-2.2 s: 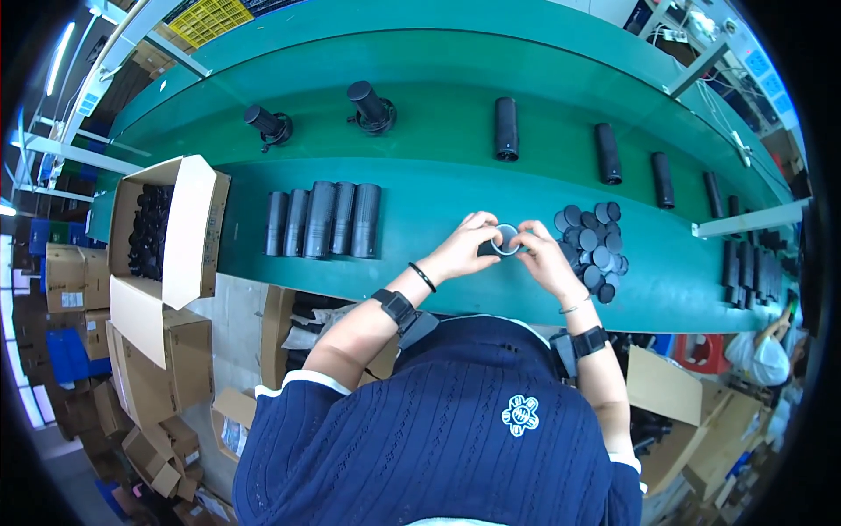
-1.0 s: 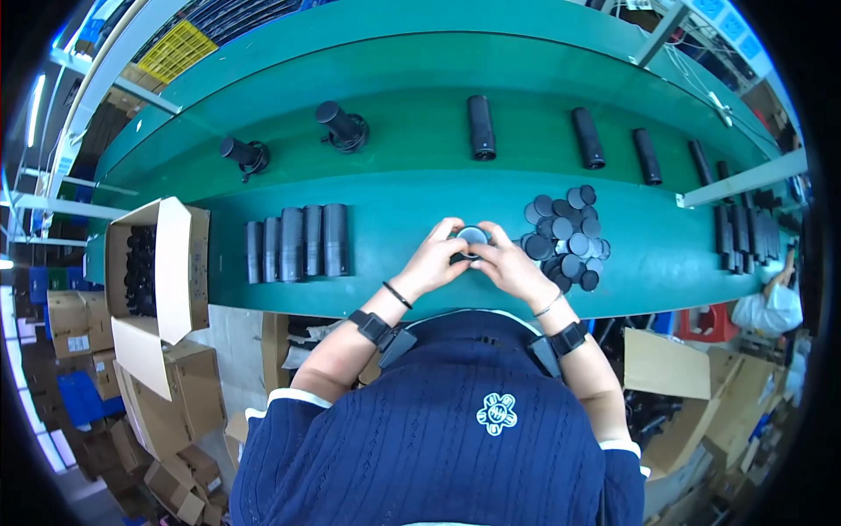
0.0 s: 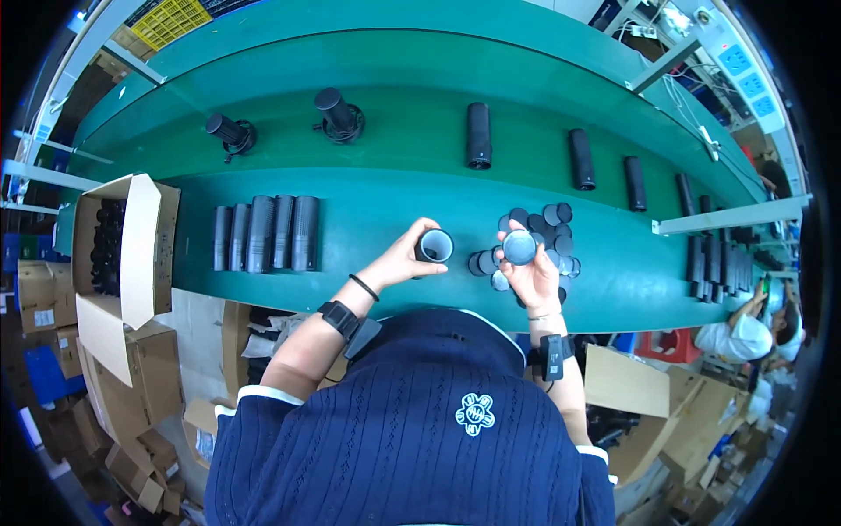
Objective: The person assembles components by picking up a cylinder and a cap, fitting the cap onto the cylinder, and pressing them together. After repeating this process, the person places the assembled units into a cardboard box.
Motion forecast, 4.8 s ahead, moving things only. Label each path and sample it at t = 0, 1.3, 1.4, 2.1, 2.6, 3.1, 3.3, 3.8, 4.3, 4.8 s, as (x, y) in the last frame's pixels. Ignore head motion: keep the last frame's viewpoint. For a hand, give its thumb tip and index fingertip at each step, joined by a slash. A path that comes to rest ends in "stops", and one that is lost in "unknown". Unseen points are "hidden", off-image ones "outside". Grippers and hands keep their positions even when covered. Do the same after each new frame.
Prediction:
black cylindrical tube: (432, 246) (440, 257) (439, 258) (437, 256) (433, 257) (425, 254) (427, 251) (349, 171) (345, 182) (345, 182)
round black cap: (519, 246) (453, 254) (452, 255) (450, 253) (443, 259) (422, 254) (420, 249) (339, 154) (332, 173) (332, 173)
black cylindrical tube: (261, 234) (261, 234) (261, 234) (261, 234) (261, 234) (261, 234) (261, 234) (261, 234) (262, 236) (323, 245)
left hand: (445, 269)/(441, 231) (461, 280)/(462, 239) (462, 280)/(462, 239) (468, 272)/(462, 240) (458, 271)/(455, 239) (446, 271)/(444, 229) (445, 258)/(442, 220) (370, 169)/(349, 145) (297, 209)/(268, 181) (338, 258)/(330, 214)
right hand: (545, 241)/(513, 219) (472, 271)/(466, 234) (470, 272)/(465, 235) (469, 274)/(462, 242) (457, 263)/(454, 242) (437, 252)/(429, 241) (440, 244)/(431, 233) (468, 264)/(460, 260) (482, 268)/(475, 264) (533, 248)/(548, 235)

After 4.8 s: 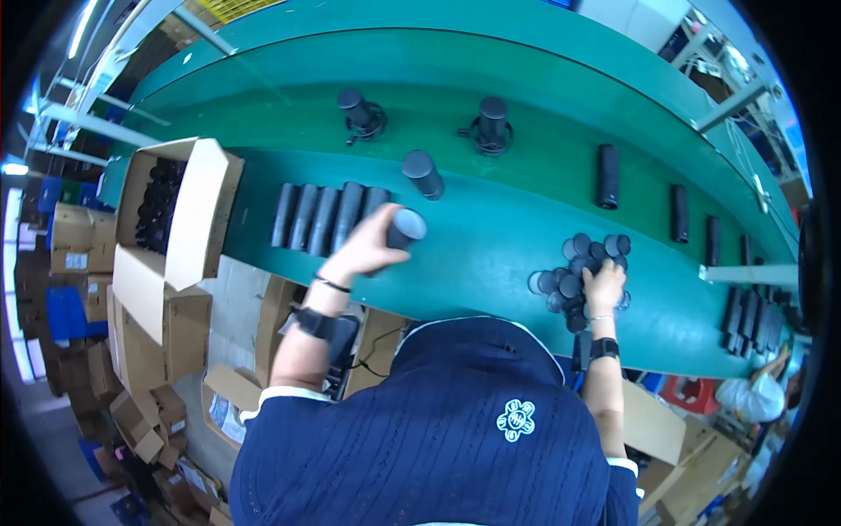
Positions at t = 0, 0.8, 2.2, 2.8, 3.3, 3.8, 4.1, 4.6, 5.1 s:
black cylindrical tube: (394, 237) (511, 285) (499, 271) (497, 273) (495, 273) (494, 272) (494, 273) (493, 274) (492, 256)
round black cap: hidden (549, 259) (520, 270) (509, 269) (506, 266) (507, 267) (501, 275) (493, 273) (489, 241)
left hand: (405, 252)/(403, 207) (511, 309)/(535, 272) (521, 294)/(524, 256) (521, 296)/(525, 260) (519, 298)/(522, 260) (523, 288)/(520, 263) (514, 290)/(516, 254) (506, 295)/(510, 247) (504, 247)/(501, 216)
right hand: (587, 275)/(604, 264) (554, 275)/(549, 259) (522, 291)/(528, 255) (518, 294)/(528, 258) (518, 293)/(525, 259) (516, 295)/(520, 263) (515, 277)/(510, 261) (502, 274)/(493, 263) (496, 278)/(504, 238)

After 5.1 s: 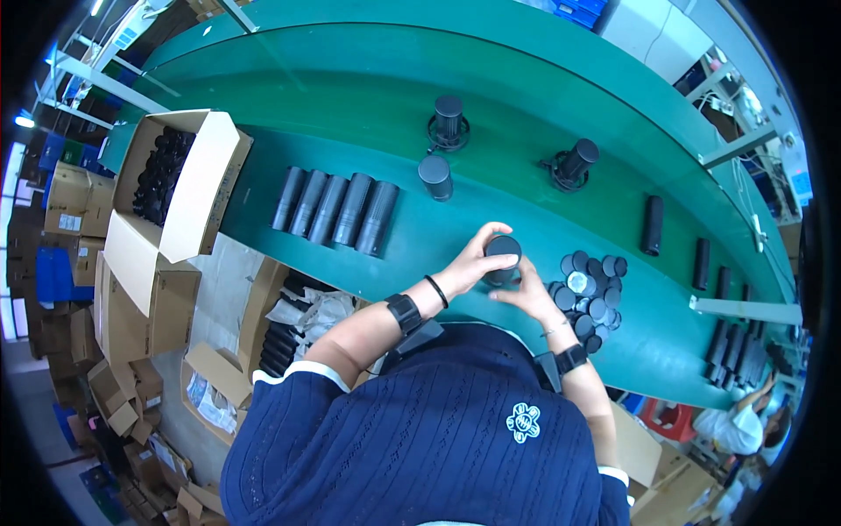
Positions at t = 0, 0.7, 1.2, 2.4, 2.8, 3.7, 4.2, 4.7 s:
black cylindrical tube: (501, 264) (488, 204) stops
round black cap: (503, 250) (491, 190) stops
black cylindrical tube: (376, 218) (378, 218) (438, 271) (494, 283) (502, 287) (494, 290) stops
round black cap: hidden hidden (545, 297) (567, 306) (521, 292) (513, 291) (504, 297) (493, 288)
left hand: (511, 257)/(510, 226) (396, 209)/(393, 193) (442, 289)/(450, 248) (503, 302)/(510, 265) (510, 314)/(519, 276) (517, 310)/(518, 283) (503, 308)/(512, 268) (502, 304)/(510, 258)
right hand: (497, 287)/(509, 248) (487, 221)/(501, 188) (544, 311)/(549, 282) (592, 313)/(578, 282) (521, 311)/(530, 276) (513, 315)/(516, 284) (510, 297)/(505, 279) (501, 294)/(495, 277)

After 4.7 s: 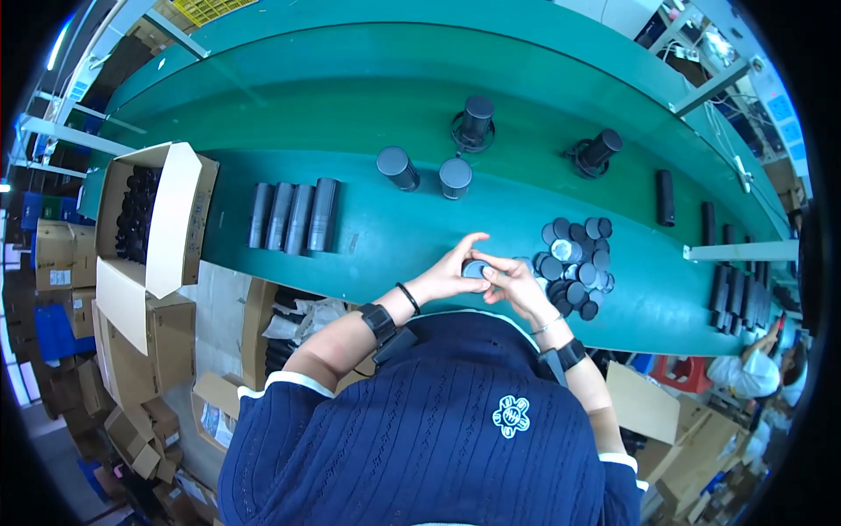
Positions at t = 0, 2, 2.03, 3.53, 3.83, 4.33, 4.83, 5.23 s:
black cylindrical tube: (473, 271) (511, 194) stops
round black cap: (476, 271) (523, 187) stops
black cylindrical tube: (322, 214) (478, 264) (479, 264) (484, 268) (482, 264) stops
round black cap: hidden hidden hidden (517, 267) (532, 255) (549, 271) (540, 274) (545, 281)
left hand: (487, 285)/(488, 237) (479, 285)/(486, 244) (481, 285)/(489, 246) (482, 291)/(490, 270) (483, 283)/(496, 246) (495, 290)/(503, 253) (496, 287)/(497, 247) (493, 286)/(495, 247)
right hand: (484, 275)/(476, 258) (492, 284)/(491, 271) (492, 285)/(491, 271) (519, 278)/(519, 254) (530, 270)/(537, 237) (578, 270)/(550, 245) (563, 262)/(538, 253) (562, 288)/(538, 253)

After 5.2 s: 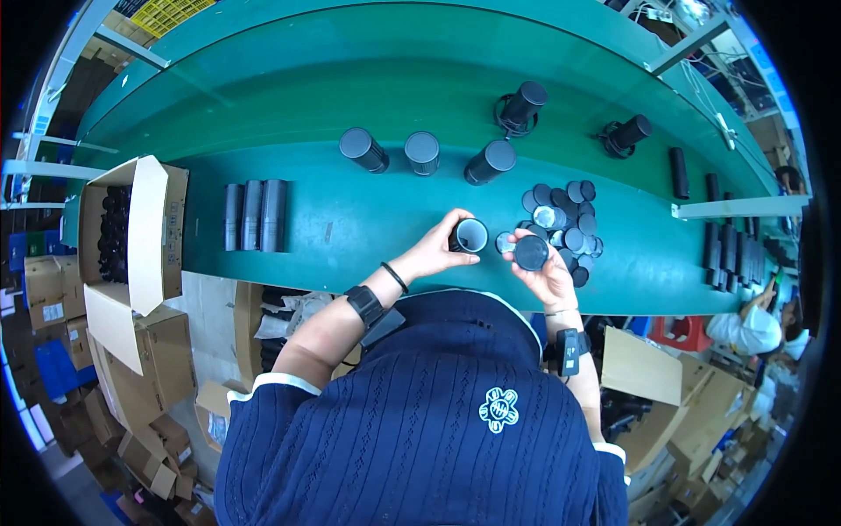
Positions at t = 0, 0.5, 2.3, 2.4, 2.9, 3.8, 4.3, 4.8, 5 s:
black cylindrical tube: (468, 237) (470, 245) (452, 251) (455, 253) (328, 199) (316, 161) (311, 155) stops
round black cap: (531, 252) (490, 243) (452, 247) (455, 251) (311, 193) (299, 153) stops
left hand: (477, 262)/(475, 221) (483, 268)/(485, 226) (471, 269)/(470, 217) (470, 275)/(468, 218) (359, 207)/(342, 187) (336, 190)/(296, 169) (480, 289)/(483, 283) (558, 366)/(557, 362) (564, 374)/(565, 370)
right hand: (550, 258)/(521, 224) (495, 264)/(495, 225) (466, 247)/(456, 236) (466, 246)/(456, 235) (482, 264)/(472, 250) (479, 326)/(476, 317) (569, 398)/(563, 392) (567, 419)/(566, 418) (563, 407)/(561, 406)

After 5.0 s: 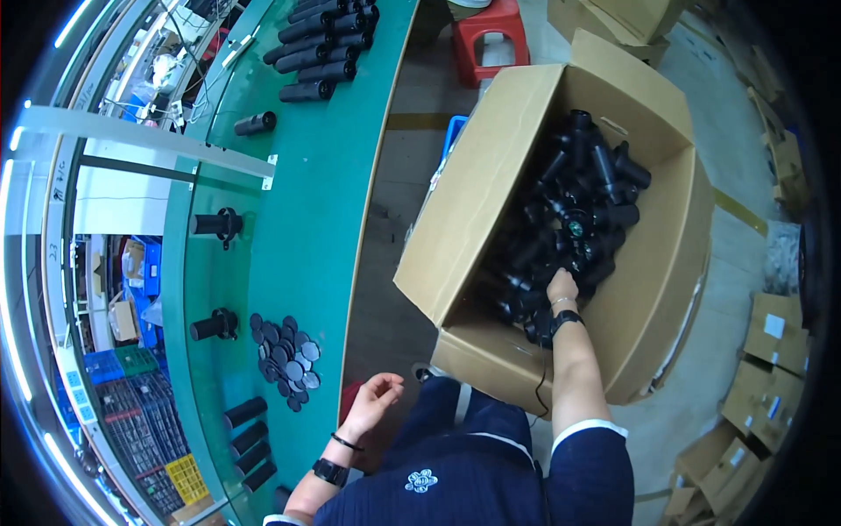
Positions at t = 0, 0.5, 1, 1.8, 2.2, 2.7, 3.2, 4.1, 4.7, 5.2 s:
black cylindrical tube: (250, 438) (250, 438) (250, 438) (250, 438) (250, 438) (250, 438) hidden hidden (264, 461) (228, 510)
round black cap: (235, 447) (235, 447) (235, 447) (235, 447) (235, 447) (235, 447) hidden hidden (269, 453) (227, 504)
black cylindrical tube: (246, 412) (246, 412) (246, 412) (246, 412) (246, 412) (246, 412) (246, 412) (246, 412) (249, 420) (200, 505)
round black cap: (229, 419) (229, 419) (229, 419) (229, 419) (229, 419) (229, 419) (229, 419) (229, 419) (233, 429) (179, 511)
black cylinder with ring mount: hidden hidden hidden (416, 348) (360, 386) (237, 471) (186, 451) (203, 442) (201, 453) (201, 453)
black cylinder with ring mount: hidden hidden hidden hidden (546, 288) (439, 303) (182, 418) (194, 394) stops
left hand: (400, 388)/(401, 380) (436, 361)/(439, 354) (449, 369)/(452, 362) (404, 353)/(388, 336) (346, 390)/(330, 379) (242, 475)/(221, 464) (186, 445)/(174, 447) (193, 435)/(187, 435) (268, 452)/(263, 462) (234, 508)/(233, 502)
right hand: (559, 276)/(559, 274) (576, 274)/(578, 274) (566, 275)/(575, 272) (520, 310)/(514, 294) (548, 289)/(548, 266) (487, 314)/(506, 260) (184, 402)/(162, 384) (225, 359)/(208, 352) (268, 413)/(253, 400) (220, 503)/(219, 484)

